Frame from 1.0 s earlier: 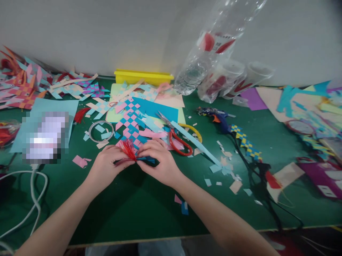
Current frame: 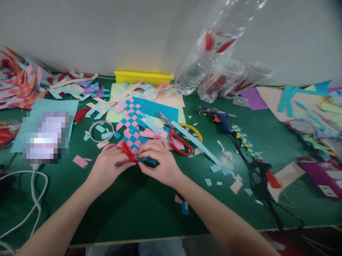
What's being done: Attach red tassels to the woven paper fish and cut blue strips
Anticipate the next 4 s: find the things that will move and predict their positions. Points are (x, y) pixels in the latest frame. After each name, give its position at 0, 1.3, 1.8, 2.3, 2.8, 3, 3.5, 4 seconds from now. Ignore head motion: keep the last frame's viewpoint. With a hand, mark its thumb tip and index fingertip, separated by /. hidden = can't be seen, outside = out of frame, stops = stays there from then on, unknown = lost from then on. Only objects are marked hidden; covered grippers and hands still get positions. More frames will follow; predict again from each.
red tassel: (128, 152) (128, 153) (131, 153) (130, 153) (132, 152) (132, 154) (128, 158) (134, 161)
right hand: (139, 161)/(139, 162) (140, 163)/(141, 167) (140, 164)/(140, 167) (139, 164)/(140, 167) (140, 167)/(139, 166) (139, 169)/(139, 160) (139, 167)/(140, 169) (136, 169)/(139, 170)

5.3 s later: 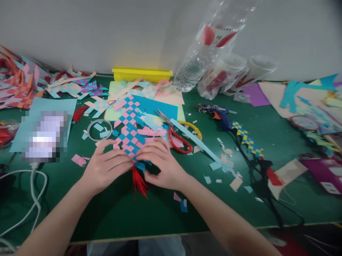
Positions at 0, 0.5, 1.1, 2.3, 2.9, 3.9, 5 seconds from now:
red tassel: (139, 181) (136, 184) (133, 186) (131, 183) (134, 191) stops
pink and blue woven paper fish: (129, 129) (129, 130) (130, 132) (130, 131) (130, 133) (130, 137) (128, 135)
left hand: (129, 165)/(133, 166) (130, 167)/(133, 168) (128, 171)/(133, 171) (128, 167)/(131, 169) (127, 170)/(134, 169) (123, 184)/(125, 184) (125, 168)/(131, 163)
right hand: (146, 165)/(137, 160) (139, 168)/(134, 168) (139, 167)/(134, 171) (141, 168)/(133, 166) (148, 181)/(151, 192) (140, 185)/(136, 177) (145, 167)/(142, 166)

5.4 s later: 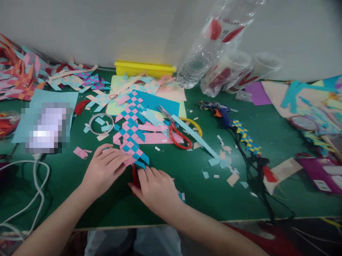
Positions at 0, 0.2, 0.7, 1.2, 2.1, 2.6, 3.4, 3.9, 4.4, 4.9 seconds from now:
red tassel: (135, 176) (134, 176) (135, 199) (132, 191) (160, 159) (161, 151) (156, 170) (146, 190) (139, 179) (138, 181)
left hand: (125, 160)/(131, 159) (122, 165)/(129, 161) (121, 196)/(124, 197) (123, 188)/(124, 193) (120, 179)/(118, 171) (130, 167)/(135, 163) (129, 167)/(134, 163) (125, 157)/(127, 154) (127, 158)/(129, 157) (129, 164)/(133, 162)
right hand: (133, 181)/(142, 180) (141, 180)/(142, 186) (139, 209)/(139, 204) (133, 192)/(132, 194) (159, 160)/(154, 158) (164, 152)/(153, 146) (151, 168)/(147, 168) (134, 169)/(133, 176) (131, 161)/(127, 168) (129, 161)/(130, 172)

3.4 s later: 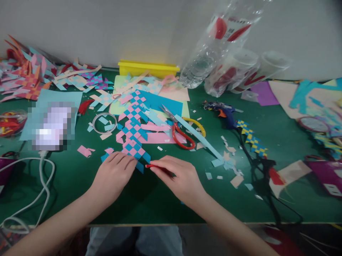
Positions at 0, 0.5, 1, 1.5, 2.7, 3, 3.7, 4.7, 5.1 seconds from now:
red tassel: (159, 169) (148, 188) (141, 178) (141, 180) (152, 197) (156, 173) (150, 138) (155, 138) (155, 138)
thin white tape roll: (105, 123) (105, 123) (105, 123) (105, 123) (105, 123) (105, 123) (104, 123) (131, 133) (117, 128)
left hand: (131, 165)/(137, 162) (128, 156)/(130, 153) (129, 157)/(132, 155) (131, 162)/(136, 161) (128, 166)/(133, 163) (121, 159)/(125, 153) (110, 135)/(109, 132) (122, 146)/(130, 137) (123, 145)/(130, 144)
right hand: (153, 167)/(150, 166) (137, 167)/(136, 175) (134, 160)/(130, 166) (132, 160)/(133, 170) (142, 188)/(136, 193) (151, 174)/(144, 176) (145, 135)/(141, 128) (128, 149)/(132, 151) (133, 151)/(133, 145)

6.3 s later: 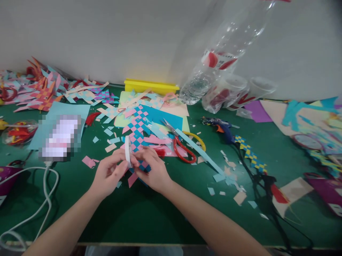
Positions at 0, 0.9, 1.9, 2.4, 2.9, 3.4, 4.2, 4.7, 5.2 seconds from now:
thin white tape roll: (128, 151) (133, 151) (128, 152) (127, 151) (126, 150) (125, 150) (123, 153) (121, 156) (96, 139)
left hand: (127, 160)/(136, 165) (138, 165)/(137, 171) (135, 164)/(136, 170) (134, 163)/(136, 167) (133, 161)/(136, 163) (132, 160)/(135, 163) (131, 161)/(133, 160) (130, 161)/(125, 172) (105, 144)/(104, 154)
right hand: (134, 165)/(133, 162) (144, 159)/(144, 155) (141, 160)/(141, 159) (140, 160)/(141, 157) (140, 159)/(140, 154) (140, 157)/(139, 152) (138, 160)/(137, 159) (137, 162)/(132, 165) (163, 148)/(164, 147)

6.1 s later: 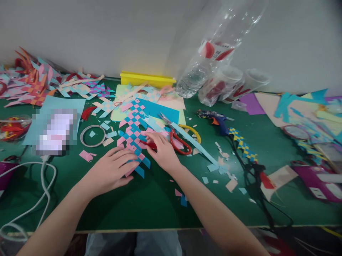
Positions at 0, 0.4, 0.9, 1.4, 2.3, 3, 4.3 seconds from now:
red tassel: (152, 145) (158, 145) (154, 156) (151, 196) (137, 196) (135, 185) (147, 171)
left hand: (132, 173)/(138, 165) (132, 172)/(138, 166) (134, 166)/(137, 164) (133, 160)/(136, 157) (132, 162)/(137, 161) (131, 160)/(136, 160) (132, 155)/(134, 155)
right hand: (149, 145)/(142, 135) (154, 142)/(153, 131) (155, 148)/(159, 134) (147, 187)/(153, 169) (137, 191)/(149, 193) (146, 199)/(131, 198) (145, 162)/(146, 150)

